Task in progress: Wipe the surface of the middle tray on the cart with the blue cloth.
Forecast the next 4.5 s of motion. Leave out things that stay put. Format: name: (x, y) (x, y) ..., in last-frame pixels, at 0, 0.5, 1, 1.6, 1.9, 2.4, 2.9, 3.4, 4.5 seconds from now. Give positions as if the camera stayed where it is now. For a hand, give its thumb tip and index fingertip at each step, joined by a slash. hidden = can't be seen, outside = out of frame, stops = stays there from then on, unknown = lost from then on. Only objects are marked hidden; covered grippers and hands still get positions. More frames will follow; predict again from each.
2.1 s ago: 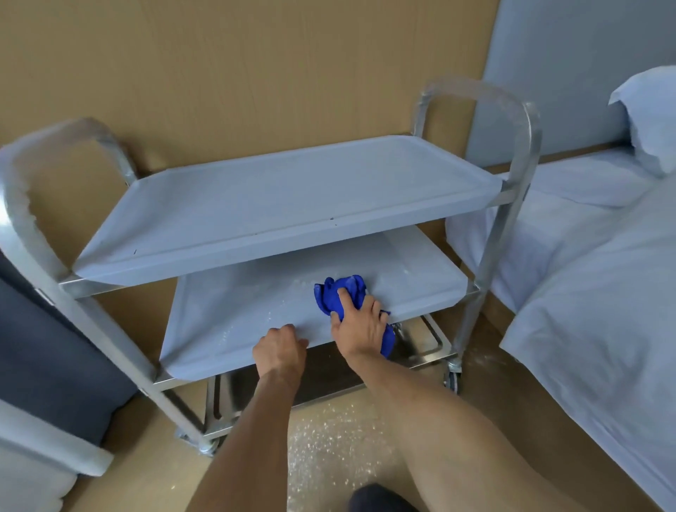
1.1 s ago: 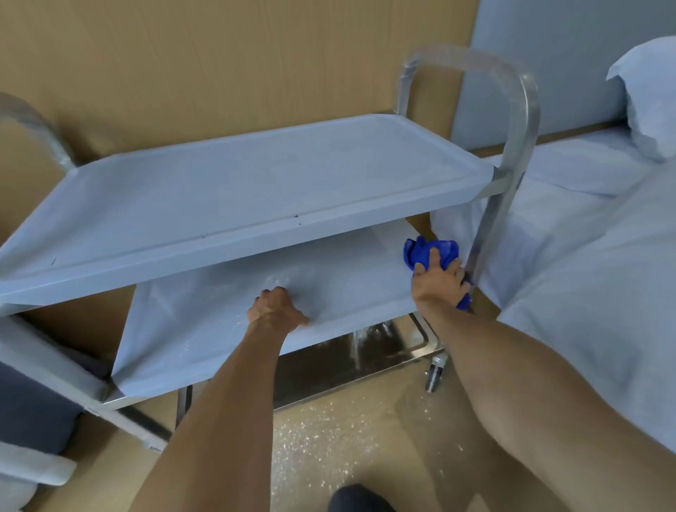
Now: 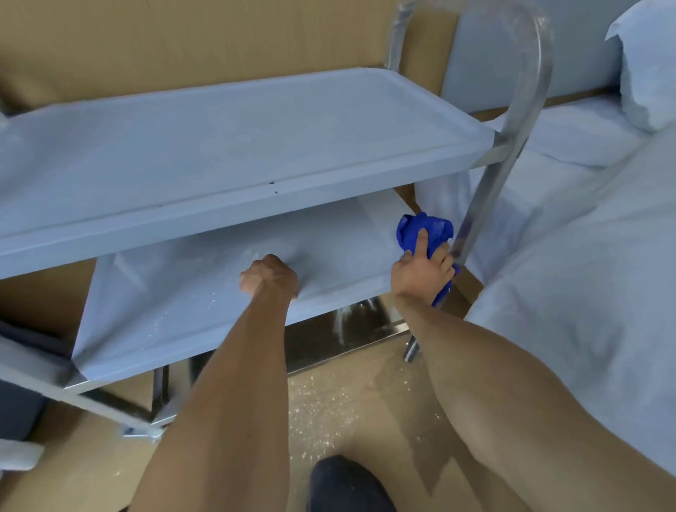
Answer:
blue cloth: (426, 238) (357, 253) (135, 286) (265, 234) (78, 302) (250, 247) (93, 319) (233, 241) (130, 328)
left hand: (284, 295)/(271, 281) (135, 342)/(132, 345) outside (6, 352)/(6, 372) outside (27, 351)/(29, 368) (17, 358)/(8, 374) (53, 346)/(46, 363) (33, 353)/(38, 372)
right hand: (411, 256)/(426, 237) (353, 271)/(365, 247) (130, 312)/(130, 282) (259, 255)/(266, 228) (101, 318)/(83, 296) (247, 270)/(257, 241) (37, 342)/(49, 350) (239, 258)/(246, 224) (157, 347)/(156, 314)

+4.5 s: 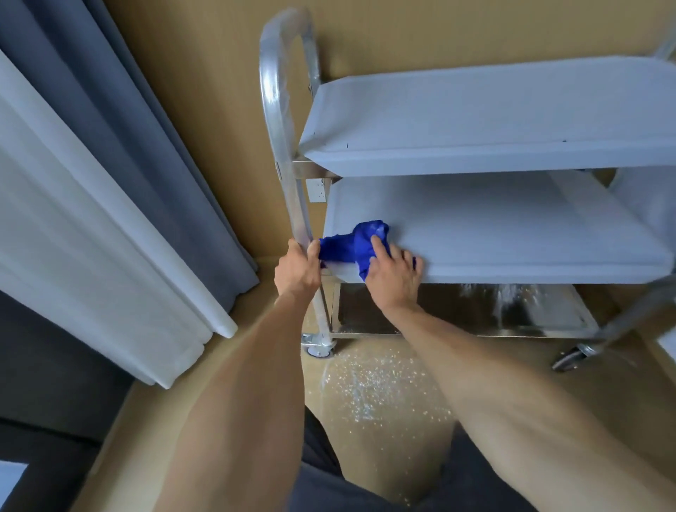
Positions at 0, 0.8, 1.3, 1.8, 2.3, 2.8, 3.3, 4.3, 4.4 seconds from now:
blue cloth: (359, 245) (338, 244) (496, 241) (478, 243) (561, 254) (593, 249) (334, 249) (434, 244) (406, 239)
left hand: (314, 240)/(306, 255) (302, 249)/(304, 261) (317, 265)/(303, 267) (343, 273)/(323, 284) (361, 272)/(336, 283) (379, 277)/(364, 276) (306, 293)/(296, 266) (349, 275)/(326, 262) (352, 278)/(330, 261)
right hand: (374, 265)/(377, 240) (337, 281)/(336, 248) (470, 263)/(484, 245) (472, 278)/(487, 251) (516, 268)/(551, 256) (569, 269)/(595, 255) (330, 286)/(327, 255) (404, 272)/(420, 247) (387, 269)/(394, 248)

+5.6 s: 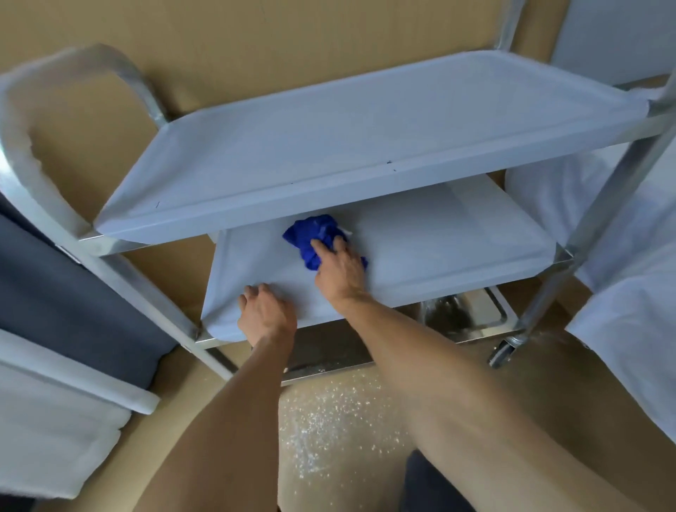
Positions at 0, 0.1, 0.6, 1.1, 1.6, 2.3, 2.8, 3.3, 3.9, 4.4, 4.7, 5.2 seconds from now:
blue cloth: (319, 238) (363, 225) (382, 219) (420, 225) (356, 220) (351, 236) (218, 267) (230, 310) (461, 257) (546, 240) (365, 294) (162, 268)
left hand: (272, 303)/(267, 296) (282, 288)/(277, 285) (314, 269)/(313, 276) (312, 280)/(299, 264) (239, 303)/(230, 287) (201, 312)/(207, 336) (175, 320)/(183, 334) (167, 328)/(177, 326) (223, 340)/(223, 344) (311, 319)/(300, 310) (268, 338)/(256, 337) (162, 326)/(140, 316)
right hand: (326, 272)/(318, 243) (372, 255)/(372, 224) (367, 242)/(375, 214) (420, 258)/(431, 226) (342, 247)/(347, 221) (343, 270)/(354, 236) (233, 291)/(220, 269) (238, 351)/(226, 318) (452, 296)/(468, 264) (514, 263)/(538, 249) (357, 302)/(373, 295) (182, 282)/(206, 269)

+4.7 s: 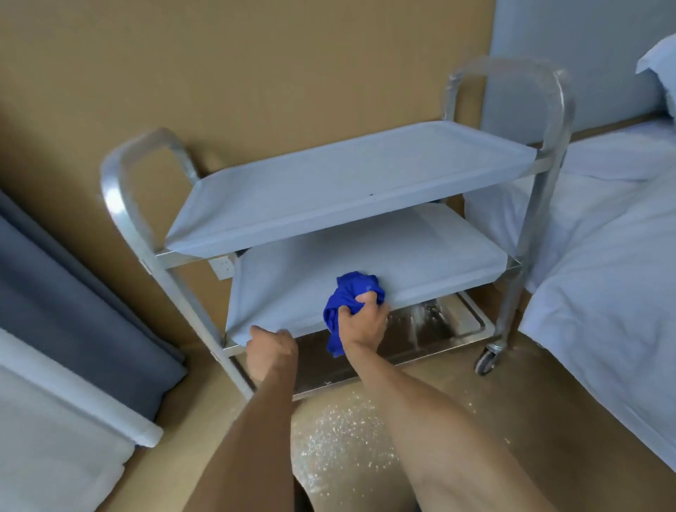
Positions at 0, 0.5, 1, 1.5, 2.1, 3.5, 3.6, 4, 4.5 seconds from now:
blue cloth: (351, 301) (218, 260) (181, 240) (220, 227) (242, 216) (383, 179) (391, 177) (232, 222) (210, 230)
left hand: (275, 336)/(265, 339) (201, 317)/(183, 313) (143, 273)/(144, 257) (181, 287)/(180, 294) (216, 282)/(196, 266) (257, 290)/(217, 271) (227, 301)/(174, 303) (199, 323)/(164, 295) (203, 336)/(157, 297)
right hand: (344, 308)/(357, 302) (229, 269)/(244, 260) (183, 244)/(192, 200) (230, 263)/(222, 218) (222, 240)/(237, 205) (394, 220)/(394, 178) (393, 211)/(401, 174) (224, 253)/(206, 221) (221, 264)/(191, 236)

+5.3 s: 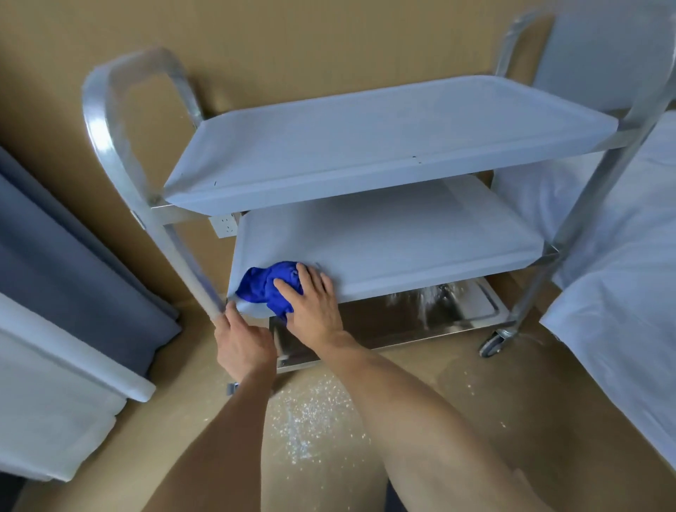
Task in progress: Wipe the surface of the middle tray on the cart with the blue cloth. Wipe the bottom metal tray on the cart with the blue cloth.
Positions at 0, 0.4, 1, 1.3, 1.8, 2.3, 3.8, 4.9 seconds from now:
blue cloth: (272, 287) (494, 250) (454, 339) (462, 307) (404, 322) (370, 328) (273, 346) (305, 344)
left hand: (249, 333)/(233, 305) (323, 310)/(314, 295) (330, 382)/(325, 362) (326, 374)/(317, 361) (289, 372)/(265, 354) (238, 351)/(233, 360) (243, 352)/(241, 365) (251, 360)/(245, 364)
right hand: (289, 318)/(281, 282) (490, 279)/(510, 247) (454, 348)/(466, 337) (461, 321)/(474, 306) (380, 338)/(390, 326) (362, 346)/(373, 331) (261, 369)/(261, 347) (315, 369)/(297, 345)

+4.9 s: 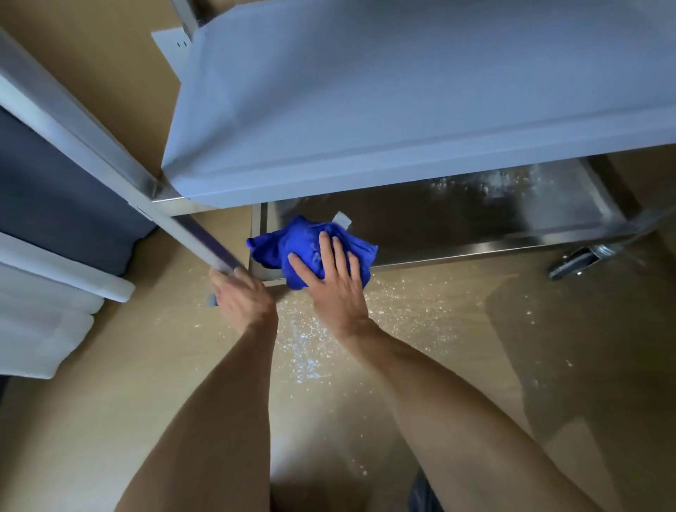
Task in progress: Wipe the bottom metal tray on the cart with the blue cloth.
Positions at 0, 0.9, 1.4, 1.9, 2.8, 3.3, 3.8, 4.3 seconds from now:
blue cloth: (313, 250) (459, 224) (565, 221) (588, 210) (458, 217) (575, 219) (508, 222) (499, 226)
left hand: (233, 268)/(227, 273) (350, 233)/(323, 218) (350, 235)/(324, 219) (349, 237)/(323, 220) (348, 239)/(325, 219) (350, 237)/(329, 219) (369, 236)/(342, 223) (368, 234)/(339, 218)
right hand: (326, 284)/(301, 252) (434, 235)/(445, 216) (528, 218)/(550, 206) (558, 200)/(582, 193) (412, 207)/(422, 196) (543, 210)/(564, 198) (491, 223)/(507, 207) (463, 235)/(484, 221)

